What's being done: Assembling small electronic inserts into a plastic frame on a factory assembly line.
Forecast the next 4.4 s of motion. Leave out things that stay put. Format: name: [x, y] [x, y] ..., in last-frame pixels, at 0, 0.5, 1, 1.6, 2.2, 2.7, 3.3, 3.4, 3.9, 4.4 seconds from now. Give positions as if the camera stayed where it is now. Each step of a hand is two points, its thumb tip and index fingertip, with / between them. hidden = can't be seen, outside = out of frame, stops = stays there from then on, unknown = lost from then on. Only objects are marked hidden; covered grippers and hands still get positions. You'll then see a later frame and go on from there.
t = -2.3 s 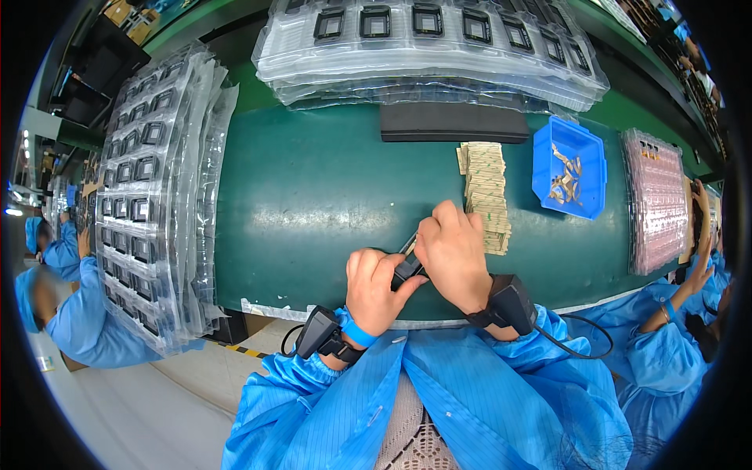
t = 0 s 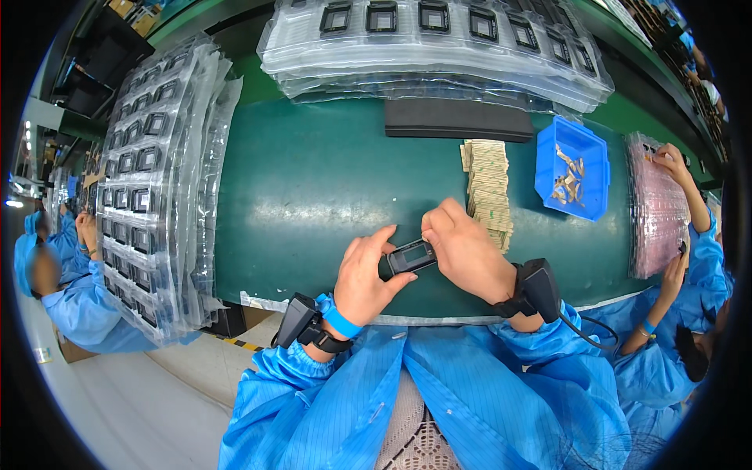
left hand: [408, 279]/[392, 225] [400, 279]/[382, 224] [389, 274]/[380, 228] [389, 274]/[379, 229] [402, 285]/[396, 229] [417, 254]/[413, 240] [415, 251]/[412, 246] [413, 254]/[412, 245] [408, 258]/[403, 247] [410, 259]/[405, 250]
right hand: [433, 232]/[431, 227] [595, 142]/[591, 145] [582, 161]/[579, 149] [571, 157]/[569, 164] [590, 175]/[592, 155] [591, 178]/[595, 164] [445, 253]/[443, 241] [432, 255]/[431, 246] [434, 263]/[431, 252] [428, 260]/[432, 255]

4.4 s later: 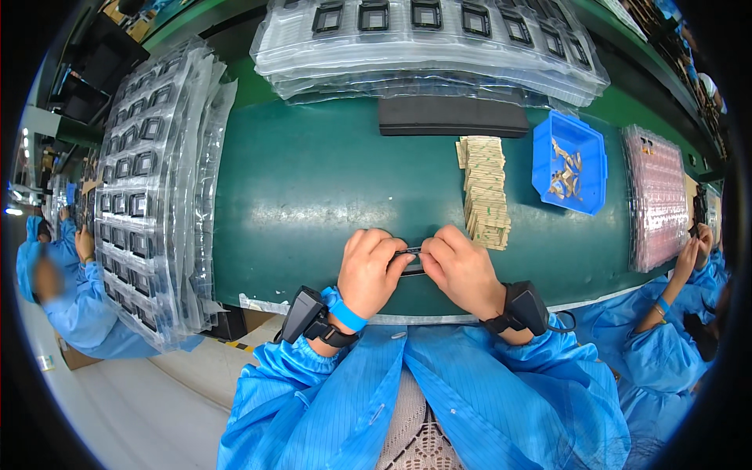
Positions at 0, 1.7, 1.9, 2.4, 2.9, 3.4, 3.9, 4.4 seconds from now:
left hand: [407, 258]/[402, 249] [409, 280]/[384, 223] [410, 277]/[378, 219] [411, 274]/[380, 215] [410, 274]/[382, 215] [408, 273]/[392, 226] [410, 273]/[391, 222] [405, 278]/[363, 213]
right hand: [425, 258]/[428, 253] [421, 256]/[427, 253] [421, 256]/[425, 250] [422, 251]/[424, 240] [426, 250]/[430, 246] [423, 246]/[423, 239] [427, 245]/[429, 241] [432, 242]/[424, 239]

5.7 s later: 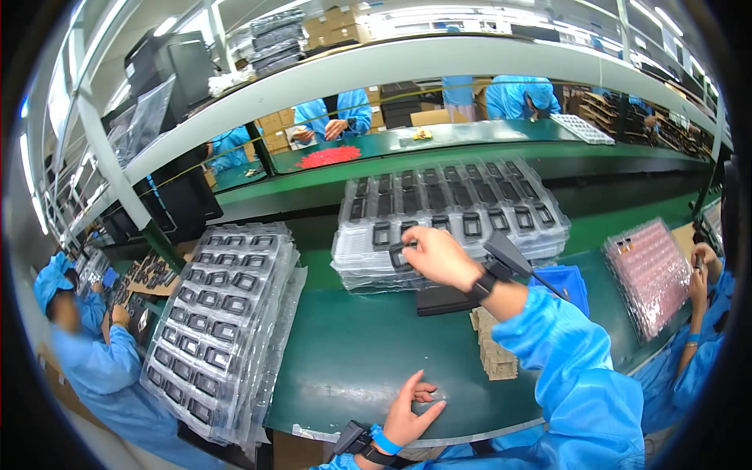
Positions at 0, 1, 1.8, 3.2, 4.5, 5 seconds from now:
black plastic frame housing: [401, 256] [355, 238] stops
black plastic frame housing: [357, 209] [368, 212] [424, 402] [470, 392] [485, 390] [485, 390]
U-shaped adhesive gasket: hidden hidden hidden [488, 383] [488, 370] [472, 373]
left hand: [443, 404]/[419, 371] [451, 405]/[441, 378] [424, 399]/[434, 388] [458, 392]/[457, 384] [463, 385]/[470, 387] [453, 382]/[459, 384]
right hand: [405, 251]/[406, 241] [369, 216]/[372, 211] [432, 417]/[425, 410] [498, 391]/[496, 385] [488, 397]/[494, 392] [568, 285]/[567, 276]

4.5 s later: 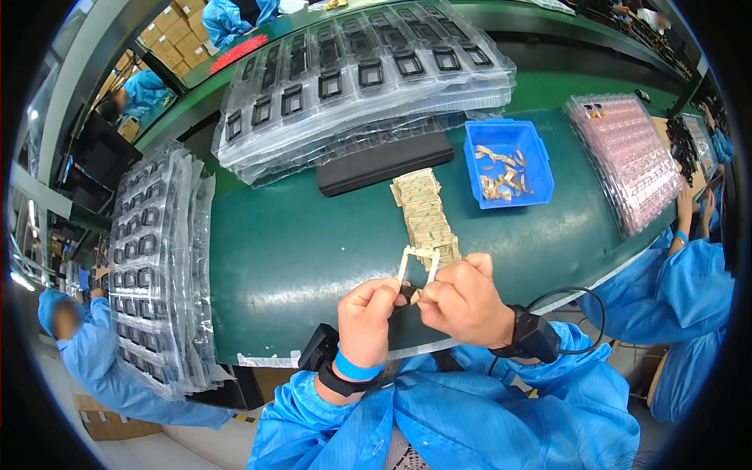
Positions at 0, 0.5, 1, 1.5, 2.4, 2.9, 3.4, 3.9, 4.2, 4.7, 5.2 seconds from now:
black plastic frame housing: [407, 293] [407, 293] [407, 293] [407, 293] [407, 293] [407, 293] [407, 293] [407, 293] [407, 293] [407, 293] [384, 303]
U-shaped adhesive gasket: [419, 263] [402, 266] [426, 262] [439, 238] [525, 191] [523, 193] [522, 191] [517, 194] [486, 207] [429, 272] [402, 287]
left hand: [391, 284]/[403, 286] [377, 281]/[387, 282] [405, 278]/[412, 274] [435, 266]/[440, 265] [471, 206]/[468, 203] [478, 173]/[481, 168] [478, 169]/[480, 166] [481, 178]/[481, 179] [472, 205]/[469, 217] [411, 285]/[409, 282] [390, 328]/[359, 289]
right hand: [425, 300]/[427, 296] [522, 147]/[519, 135] [445, 256]/[441, 255] [456, 272]/[454, 256] [542, 199]/[540, 198] [537, 202]/[539, 200] [535, 200]/[538, 197] [529, 204]/[533, 203] [490, 237]/[496, 228] [445, 276]/[446, 266] [417, 284]/[421, 284]

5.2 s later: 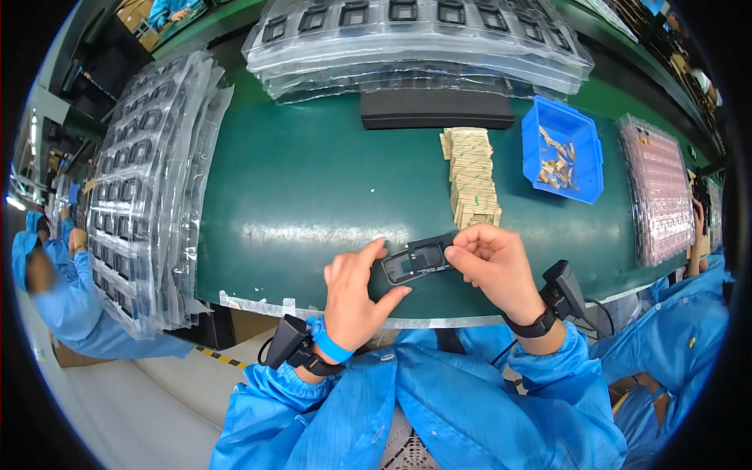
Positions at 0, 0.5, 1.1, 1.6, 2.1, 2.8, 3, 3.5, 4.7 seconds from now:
U-shaped adhesive gasket: [430, 249] [415, 262] stops
left hand: [400, 291]/[380, 241] [402, 294]/[389, 258] [401, 294]/[395, 279] [402, 293]/[396, 279] [401, 292]/[398, 267] [399, 293]/[399, 276] [401, 291]/[395, 273] [412, 305]/[389, 274] [405, 250]/[409, 237]
right hand: [447, 250]/[450, 250] [432, 262]/[435, 264] [432, 263]/[437, 264] [430, 263]/[436, 261] [428, 264]/[434, 262] [427, 264]/[435, 261] [435, 259]/[437, 254] [444, 253]/[443, 243] [429, 251]/[434, 249]

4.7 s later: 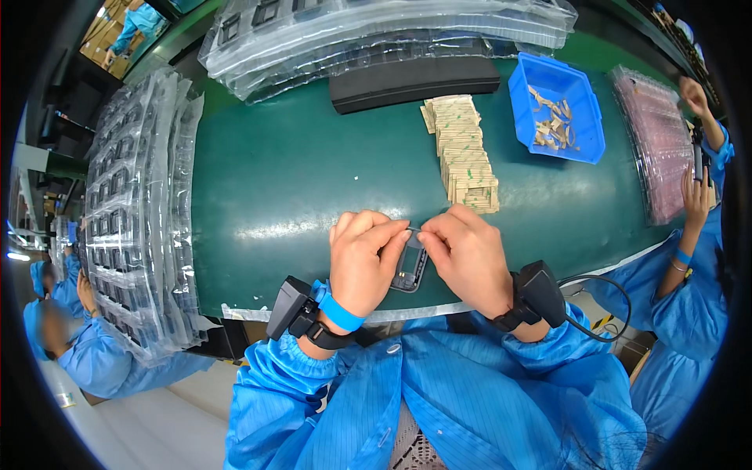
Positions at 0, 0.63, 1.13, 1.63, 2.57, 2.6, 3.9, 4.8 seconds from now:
black plastic frame housing: [410, 261] [398, 262] [399, 263] [383, 267] [400, 263] [400, 263] [400, 264] [399, 256]
left hand: [400, 236]/[403, 222] [390, 289]/[400, 276] [394, 292]/[401, 279] [396, 292]/[402, 274] [386, 288]/[400, 279] [385, 287]/[399, 278] [381, 252]/[379, 244] [401, 282]/[370, 236]
right hand: [425, 234]/[430, 231] [438, 264]/[442, 262] [436, 273]/[411, 258] [394, 262]/[384, 256] [476, 206]/[473, 202] [485, 195]/[483, 191] [420, 253]/[426, 253] [420, 262]/[407, 243]

